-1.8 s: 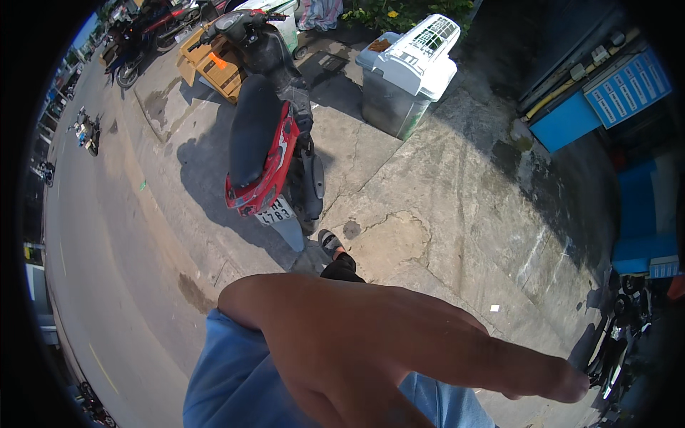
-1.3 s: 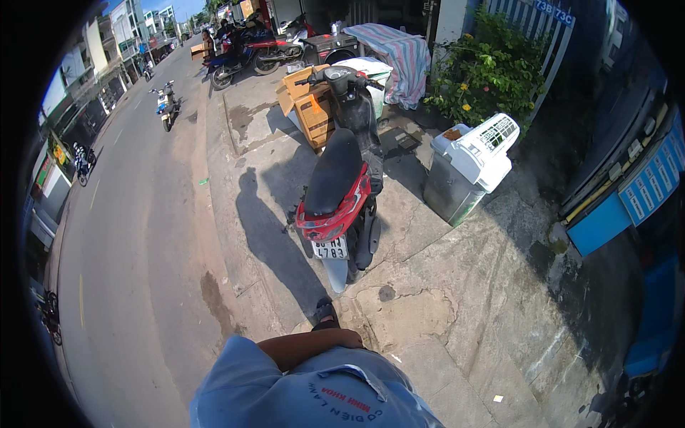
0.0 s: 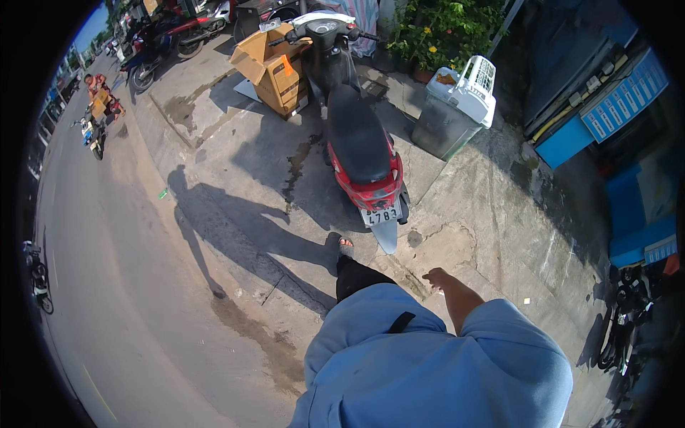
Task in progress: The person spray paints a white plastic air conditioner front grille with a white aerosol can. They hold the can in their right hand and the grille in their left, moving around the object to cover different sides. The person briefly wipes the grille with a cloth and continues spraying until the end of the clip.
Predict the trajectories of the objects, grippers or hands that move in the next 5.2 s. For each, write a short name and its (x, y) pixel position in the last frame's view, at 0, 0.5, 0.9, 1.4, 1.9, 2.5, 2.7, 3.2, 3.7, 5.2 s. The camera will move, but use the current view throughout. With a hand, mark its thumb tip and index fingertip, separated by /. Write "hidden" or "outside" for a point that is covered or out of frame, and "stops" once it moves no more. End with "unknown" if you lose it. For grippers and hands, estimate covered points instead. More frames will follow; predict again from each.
blue and white aerosol spray can: hidden (258, 277) (245, 272) (234, 201) (228, 142) (278, 143) (249, 157) (232, 179) (243, 193) (253, 121)
left hand: (312, 370)/(300, 369) (272, 278)/(254, 269) (260, 275)/(242, 270) (241, 207)/(231, 197) (232, 147)/(228, 137) (273, 150)/(276, 140) (247, 163)/(248, 151) (233, 188)/(225, 179) (245, 198)/(235, 192) (253, 125)/(254, 118)
right hand: (422, 278)/(427, 276) (387, 176)/(401, 171) (388, 187)/(404, 179) (397, 191)/(412, 192) (367, 196)/(387, 196) (335, 200)/(343, 204) (348, 201)/(350, 207) (346, 190)/(342, 199) (341, 186)/(338, 194) (309, 170)/(312, 175)

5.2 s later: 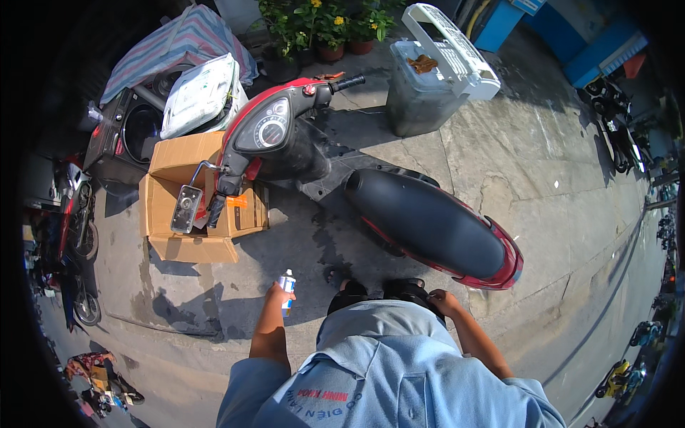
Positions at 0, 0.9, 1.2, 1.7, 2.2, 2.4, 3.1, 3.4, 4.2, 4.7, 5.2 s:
blue and white aerosol spray can: (286, 291) (329, 301) (345, 309) (378, 292) (426, 285) (421, 291) (426, 334) (434, 340) (432, 395) (509, 321) (460, 372)
left hand: (297, 298)/(279, 286) (335, 311)/(319, 296) (364, 321)/(350, 303) (381, 306)/(371, 287) (419, 296)/(420, 277) (415, 302)/(414, 281) (434, 336)/(417, 330) (441, 346)/(425, 338) (446, 390)/(428, 395) (515, 327)/(503, 322) (471, 371)/(454, 378)
right hand: (431, 298)/(431, 296) (438, 335)/(439, 334) (448, 373)/(447, 378) (448, 349)/(444, 349) (468, 356)/(464, 358) (475, 348)/(471, 347) (522, 295)/(520, 295) (499, 314)/(498, 310) (502, 306)/(501, 303) (542, 305)/(541, 305) (522, 306)/(521, 309)

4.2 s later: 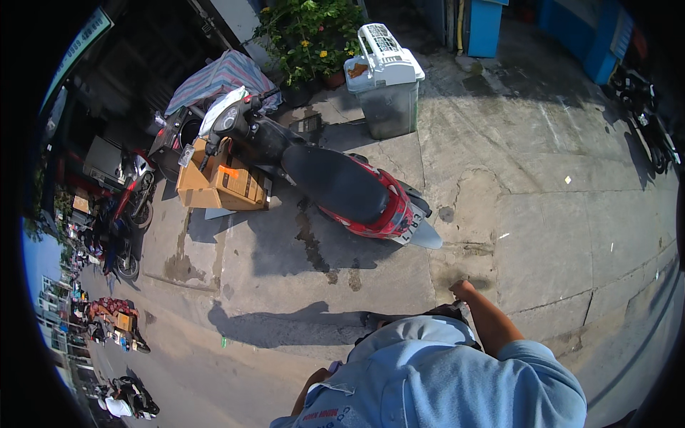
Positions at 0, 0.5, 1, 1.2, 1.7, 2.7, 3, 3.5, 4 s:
blue and white aerosol spray can: (334, 368) (418, 293) (367, 352) (367, 369) (310, 345) (521, 221) (552, 300) (544, 206) (517, 102)
left hand: (349, 369)/(333, 369) (428, 304)/(408, 291) (382, 356)/(359, 356) (380, 371)/(359, 373) (321, 351)/(304, 341) (485, 205)/(477, 197) (403, 202)/(389, 187) (442, 168)/(431, 160) (446, 152)/(437, 156)
right hand: (448, 294)/(451, 292) (518, 309)/(519, 309) (479, 301)/(479, 306) (473, 303)/(477, 305) (448, 292)/(448, 299) (524, 201)/(520, 198) (546, 287)/(544, 290) (540, 207)/(538, 206) (511, 91)/(509, 93)

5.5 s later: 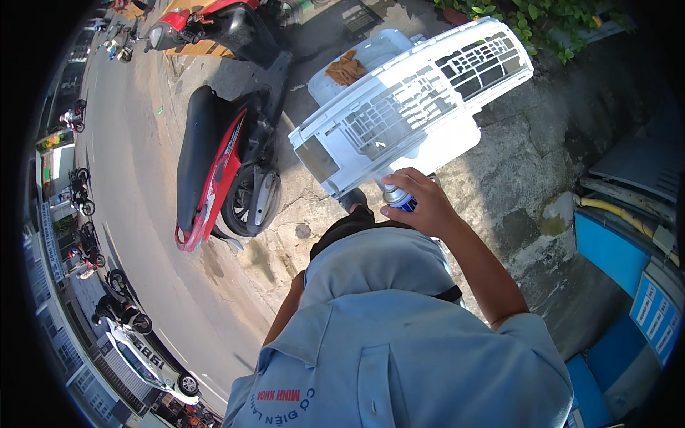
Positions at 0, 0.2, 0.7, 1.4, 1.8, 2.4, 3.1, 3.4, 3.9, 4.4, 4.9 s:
blue and white aerosol spray can: (401, 199) (423, 166) (420, 183) (396, 231) (410, 212) (415, 173) (409, 164) (453, 138) (424, 133) (549, 79) (537, 81)
left hand: (314, 272)/(311, 268) (328, 279)/(326, 276) (336, 286)/(336, 283) (294, 260)/(290, 257) (296, 254)/(292, 251) (332, 270)/(332, 267) (342, 261)/(339, 258) (327, 265)/(325, 261) (336, 267)/(333, 264) (373, 259)/(371, 256) (381, 245)/(377, 241)
right hand: (385, 212)/(387, 181) (404, 173)/(406, 140) (404, 194)/(402, 162) (378, 222)/(385, 193) (392, 192)/(405, 164) (405, 182)/(404, 151) (397, 170)/(398, 138) (430, 122)/(442, 95) (411, 135)/(413, 103) (527, 66)/(534, 46) (518, 68)/(519, 48)

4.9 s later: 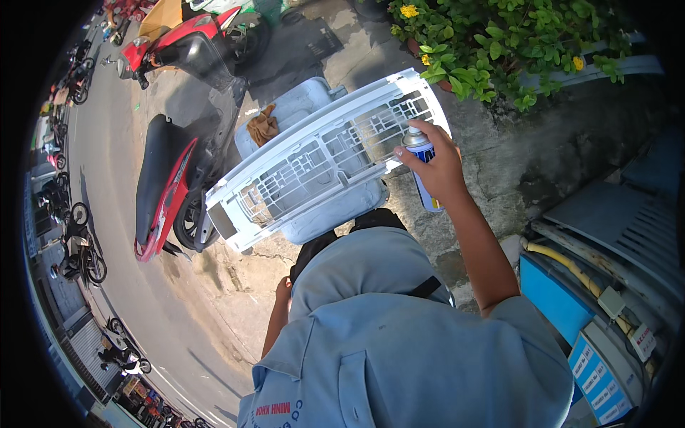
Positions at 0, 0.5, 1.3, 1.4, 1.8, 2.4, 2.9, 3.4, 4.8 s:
blue and white aerosol spray can: (423, 167) (410, 167) (471, 180) (475, 172) (409, 210) (397, 216) (377, 215) (408, 262) (453, 188)
left hand: (293, 281)/(291, 277) (294, 277)/(292, 274) (295, 271)/(294, 269) (295, 270)/(293, 268) (298, 267)/(296, 265) (294, 270)/(291, 269) (290, 279)/(286, 279) (300, 278)/(299, 277) (314, 262)/(309, 259)
right hand: (399, 152)/(411, 124) (398, 166)/(409, 136) (456, 164)/(475, 143) (459, 153)/(480, 132) (389, 208)/(400, 178) (377, 209)/(392, 181) (356, 195)/(372, 167) (391, 257)/(397, 233) (464, 154)/(472, 135)

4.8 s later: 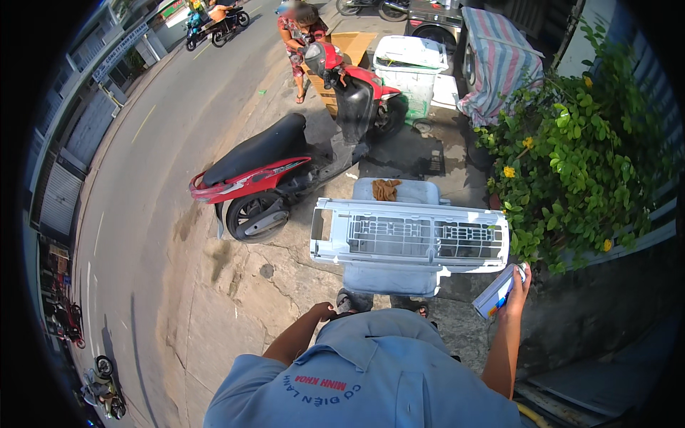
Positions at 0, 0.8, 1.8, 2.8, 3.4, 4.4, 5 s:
blue and white aerosol spray can: (499, 291) (455, 300) (462, 266) (476, 281) (378, 294) (432, 292) (419, 279)
left hand: (338, 315)/(332, 312) (331, 319)/(323, 321) (324, 316)/(318, 315) (323, 308)/(318, 304) (318, 324)/(313, 322) (323, 318)/(321, 313) (335, 338)/(334, 333)
right hand: (516, 268)/(523, 261) (442, 291)/(455, 272) (454, 244)/(471, 229) (473, 258)/(488, 249) (366, 290)/(375, 271) (416, 274)/(429, 260) (400, 275)/(402, 254)

